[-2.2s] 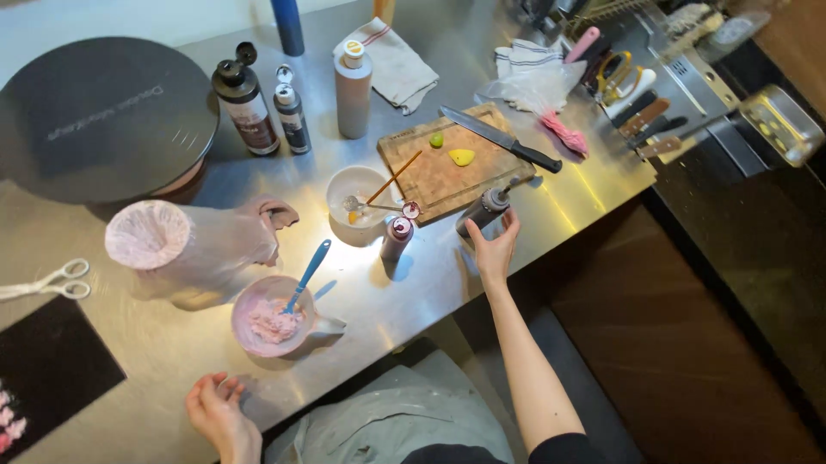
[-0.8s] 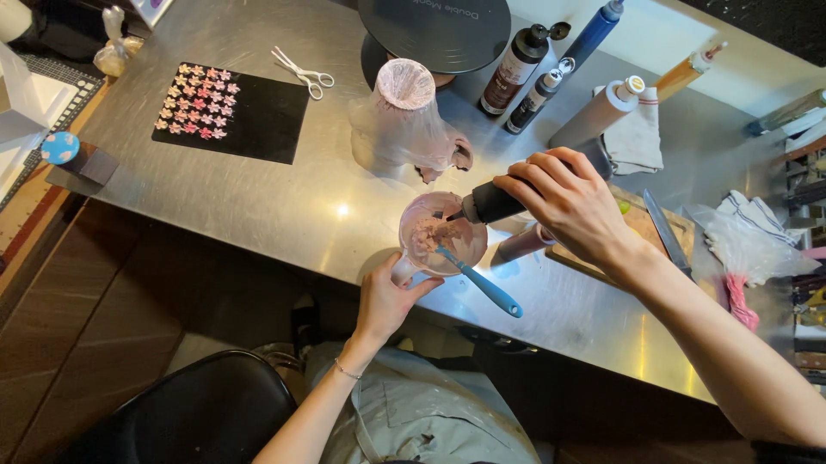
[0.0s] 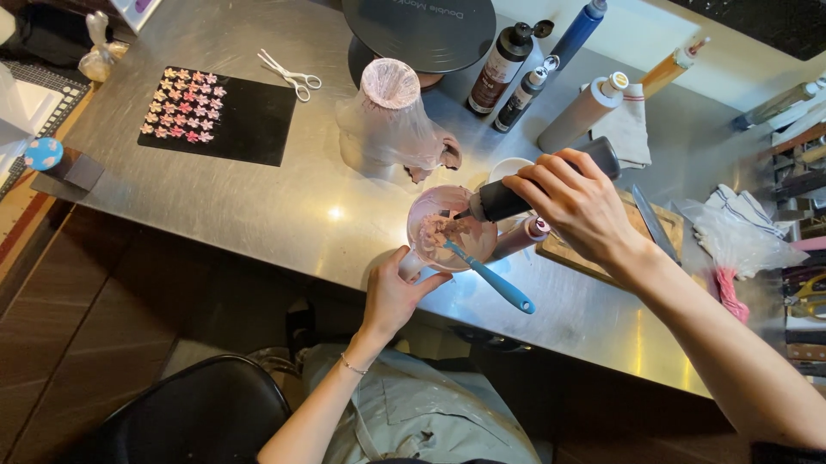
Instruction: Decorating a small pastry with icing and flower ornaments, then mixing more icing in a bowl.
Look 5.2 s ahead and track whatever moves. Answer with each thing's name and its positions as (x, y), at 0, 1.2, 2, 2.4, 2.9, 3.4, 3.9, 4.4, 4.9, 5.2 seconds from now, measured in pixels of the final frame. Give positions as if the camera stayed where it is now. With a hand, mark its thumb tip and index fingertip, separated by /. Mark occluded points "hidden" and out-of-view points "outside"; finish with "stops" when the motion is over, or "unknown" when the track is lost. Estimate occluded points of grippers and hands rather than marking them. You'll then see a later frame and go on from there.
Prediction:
handled mixing bowl of pink icing: (452, 229) (461, 222) (426, 226) (415, 214) (366, 182) (350, 171) (349, 146) stops
blue spatula: (488, 275) (488, 275) (488, 275) (434, 226) (366, 136) (290, 91) (360, 89) (311, 85) (326, 58) (340, 35)
black squeeze bottle of coloring: (539, 186) (550, 184) (593, 287) (596, 279) stops
left hand: (456, 276)/(418, 275) (464, 266)/(425, 265) (434, 275)/(406, 271) (397, 247)/(366, 257) (337, 217)/(304, 212) (304, 185)/(276, 190) (286, 173)/(285, 170) (317, 174)/(283, 168) (309, 174)/(278, 172) (294, 162)/(272, 165)
right hand: (527, 177)/(516, 183) (550, 195)/(532, 172) (569, 283)/(622, 285) (466, 270)/(453, 264) (421, 187)/(411, 184) (371, 148)/(364, 153) (404, 146)/(391, 152) (383, 144)/(368, 140) (397, 132)/(383, 128) (403, 111)/(390, 104)

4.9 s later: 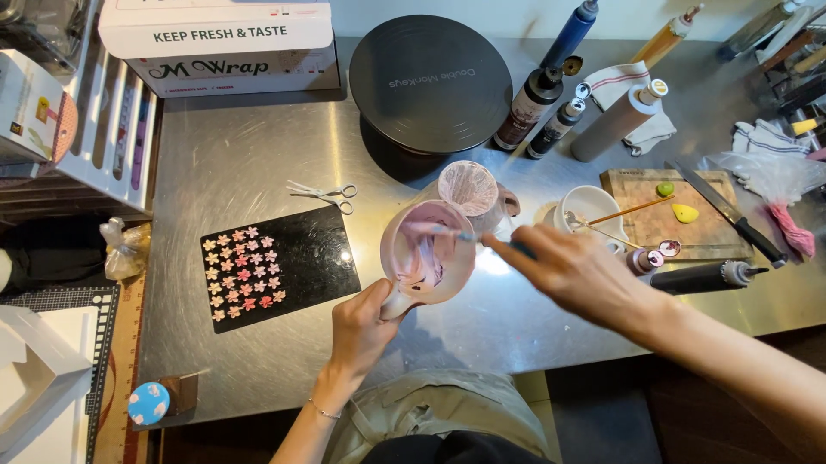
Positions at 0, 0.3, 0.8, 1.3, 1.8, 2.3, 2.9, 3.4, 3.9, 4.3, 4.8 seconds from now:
handled mixing bowl of pink icing: (429, 251) (431, 256) (429, 242) (432, 256) (418, 251) (412, 235) (415, 234) (425, 251) (403, 217) (407, 225) (413, 226)
blue spatula: (475, 237) (493, 218) (473, 261) (488, 223) (465, 267) (457, 282) (463, 260) (475, 253) (450, 262) (484, 226) (462, 242)
left hand: (411, 298)/(388, 313) (399, 297)/(386, 314) (400, 292)/(390, 311) (414, 299)/(392, 311) (394, 292)/(379, 303) (371, 283)/(381, 306) (403, 286)/(375, 300) (407, 295)/(385, 293) (365, 271)/(365, 300) (397, 279)/(368, 294) (402, 278)/(368, 292)
right hand: (526, 252)/(504, 249) (531, 234)/(509, 228) (525, 268)/(504, 265) (530, 234)/(501, 233) (518, 263)/(493, 264) (501, 278)/(478, 292) (515, 258)/(480, 254) (519, 250)/(496, 255) (500, 264)/(472, 280) (538, 233)/(506, 230) (512, 247)/(480, 238)

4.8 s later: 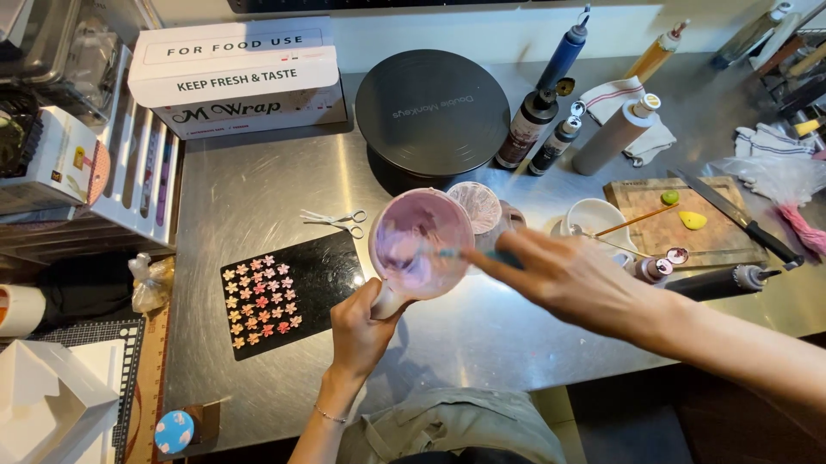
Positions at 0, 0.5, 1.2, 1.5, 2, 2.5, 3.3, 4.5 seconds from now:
handled mixing bowl of pink icing: (421, 244) (426, 261) (482, 283) (500, 284) (541, 326) (479, 297) (415, 297) (503, 266)
blue spatula: (463, 254) (491, 265) (551, 271) (579, 305) (593, 327) (527, 301) (475, 306) (579, 229)
left hand: (412, 295)/(380, 310) (414, 310)/(379, 316) (470, 336)/(437, 341) (498, 338)/(463, 344) (540, 378)/(514, 365) (465, 354)/(468, 377) (416, 351)/(383, 360) (456, 315)/(466, 321)
right hand: (516, 259)/(484, 252) (534, 257)/(507, 263) (597, 292)/(566, 275) (651, 320)/(592, 303) (648, 320)/(615, 326) (579, 294)/(556, 311) (553, 301)/(494, 305) (632, 265)/(607, 230)

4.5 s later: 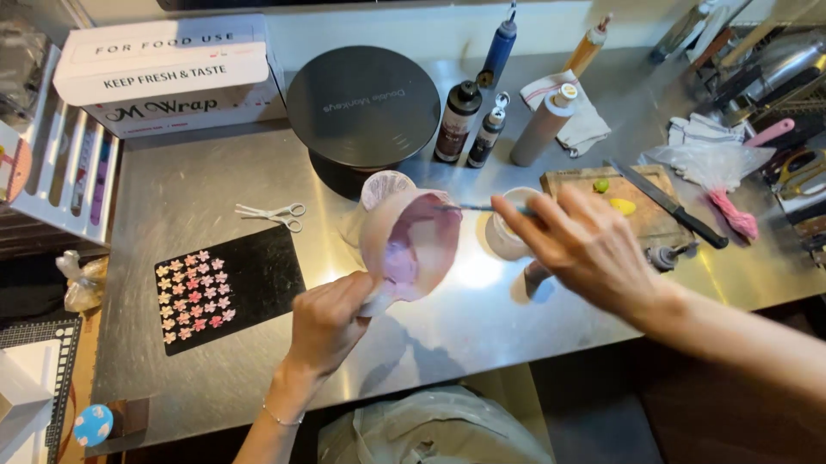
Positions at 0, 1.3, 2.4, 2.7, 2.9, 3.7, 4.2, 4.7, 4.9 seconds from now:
handled mixing bowl of pink icing: (410, 245) (480, 253) (469, 242) (468, 243) (466, 243) (463, 242) (441, 244) (465, 281) (458, 290)
blue spatula: (483, 208) (547, 199) (547, 199) (547, 199) (547, 199) (547, 199) (547, 199) (547, 199) (522, 283)
black squeeze bottle of coloring: (652, 260) (621, 259) (580, 212) (575, 213) (573, 213) (571, 215) (673, 269) (658, 256) (658, 256)
left hand: (367, 294)/(373, 299) (488, 307)/(470, 302) (478, 297)/(439, 309) (476, 298)/(437, 310) (474, 300)/(437, 310) (474, 297)/(436, 308) (447, 299)/(421, 306) (454, 330)/(423, 325) (445, 341)/(410, 338)
right hand: (522, 237)/(491, 203) (609, 257)/(643, 256) (560, 221)/(540, 214) (555, 233)/(536, 217) (555, 236)/(536, 217) (558, 225)/(547, 195) (650, 260)/(702, 257) (609, 281)/(625, 245) (561, 287)/(540, 270)

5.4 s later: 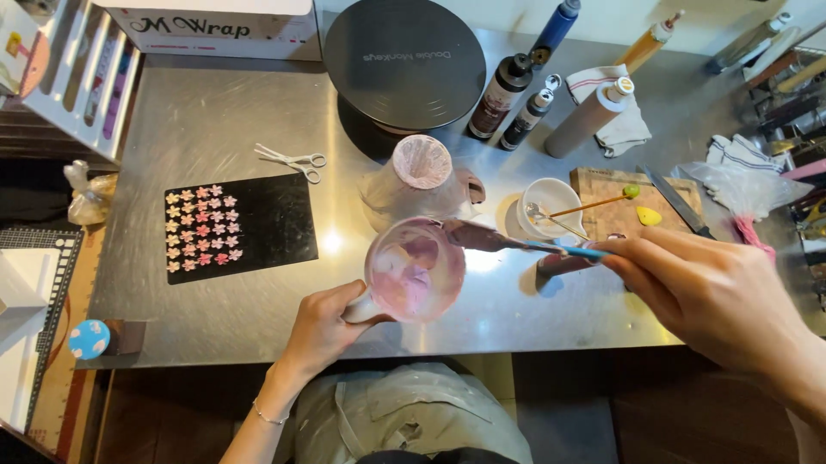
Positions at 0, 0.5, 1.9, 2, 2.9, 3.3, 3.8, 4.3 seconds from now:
handled mixing bowl of pink icing: (414, 271) (375, 232) (377, 210) (380, 213) (385, 212) (382, 209) (377, 218) (374, 213)
blue spatula: (547, 246) (373, 260) (293, 182) (286, 165) (382, 242) (366, 204) (401, 160) (357, 192)
left hand: (393, 321)/(356, 313) (347, 280)/(332, 296) (359, 266)/(321, 266) (364, 267)/(325, 262) (332, 271)/(333, 273) (334, 273)/(328, 274) (343, 267)/(325, 278) (339, 260)/(321, 276)
right hand: (609, 265)/(600, 253) (473, 272)/(445, 268) (453, 247)/(419, 225) (444, 238)/(409, 213) (458, 282)/(438, 276) (494, 254)/(438, 231) (499, 221)/(457, 198) (461, 247)/(428, 227)

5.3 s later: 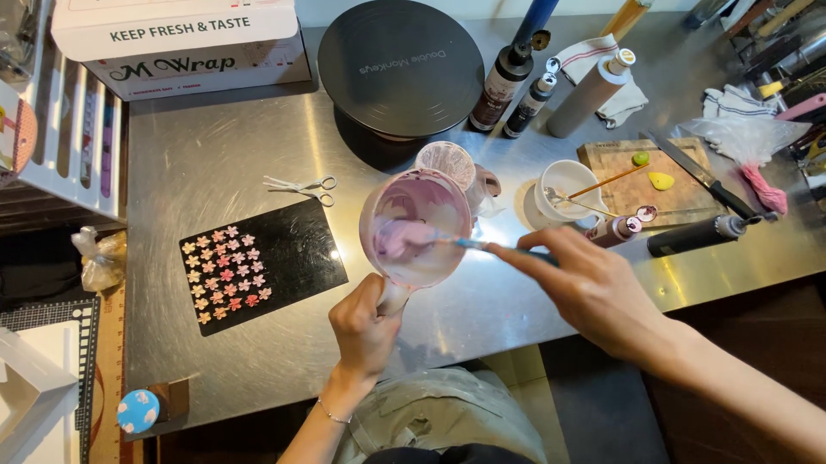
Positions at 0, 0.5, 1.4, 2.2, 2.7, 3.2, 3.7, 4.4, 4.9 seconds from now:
handled mixing bowl of pink icing: (416, 228) (410, 246) (399, 245) (401, 242) (402, 242) (406, 246) (413, 243) (421, 233) (427, 220)
blue spatula: (470, 244) (492, 261) (466, 270) (487, 240) (468, 270) (496, 228) (460, 234) (470, 187) (480, 282)
left hand: (399, 286)/(377, 312) (372, 322)/(375, 323) (386, 301)/(377, 326) (392, 295)/(366, 324) (376, 309)/(369, 322) (367, 312)/(368, 322) (394, 300)/(366, 317) (396, 289)/(368, 295) (392, 285)/(394, 294)
right hand: (557, 263)/(498, 247) (569, 257)/(499, 255) (519, 291)/(488, 265) (556, 254)/(502, 243) (559, 268)/(487, 258) (562, 244)/(511, 227) (535, 234)/(472, 222) (513, 186)/(483, 182) (523, 284)/(491, 288)

